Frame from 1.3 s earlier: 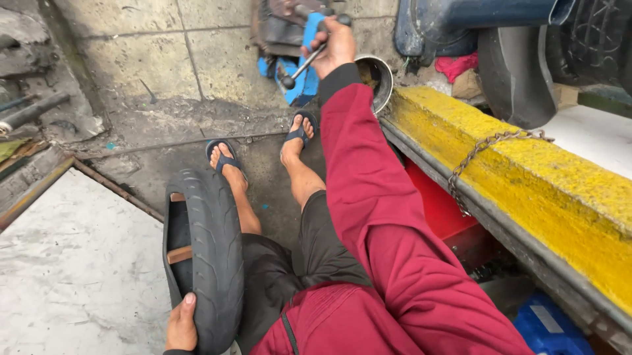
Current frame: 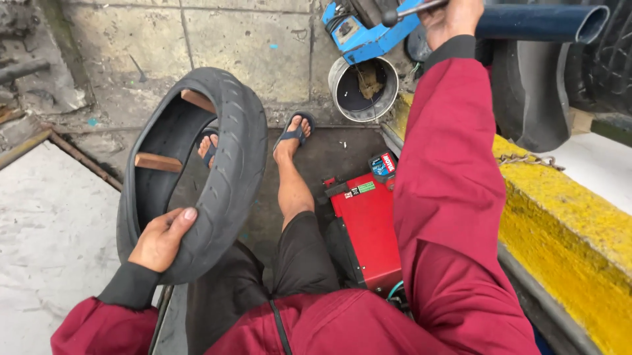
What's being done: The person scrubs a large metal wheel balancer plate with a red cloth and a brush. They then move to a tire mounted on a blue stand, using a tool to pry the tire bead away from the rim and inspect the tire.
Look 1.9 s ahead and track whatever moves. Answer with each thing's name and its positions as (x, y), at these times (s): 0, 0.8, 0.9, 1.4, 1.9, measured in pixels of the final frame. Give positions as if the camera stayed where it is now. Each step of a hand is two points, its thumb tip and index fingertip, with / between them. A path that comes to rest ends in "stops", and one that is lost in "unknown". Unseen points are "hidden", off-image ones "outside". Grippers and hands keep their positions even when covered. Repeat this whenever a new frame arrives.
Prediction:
black motorcycle tire with wooden spacers: (193, 176) (216, 148) (218, 151) (222, 149) (316, 216)
left hand: (192, 207)/(204, 221) (272, 206)/(247, 196) (267, 212)/(244, 193) (259, 201)/(243, 175) (342, 242)/(316, 217)
right hand: outside (324, 182)/(332, 179) (308, 196)/(318, 192) (261, 211)/(270, 201) (313, 245)/(315, 235)

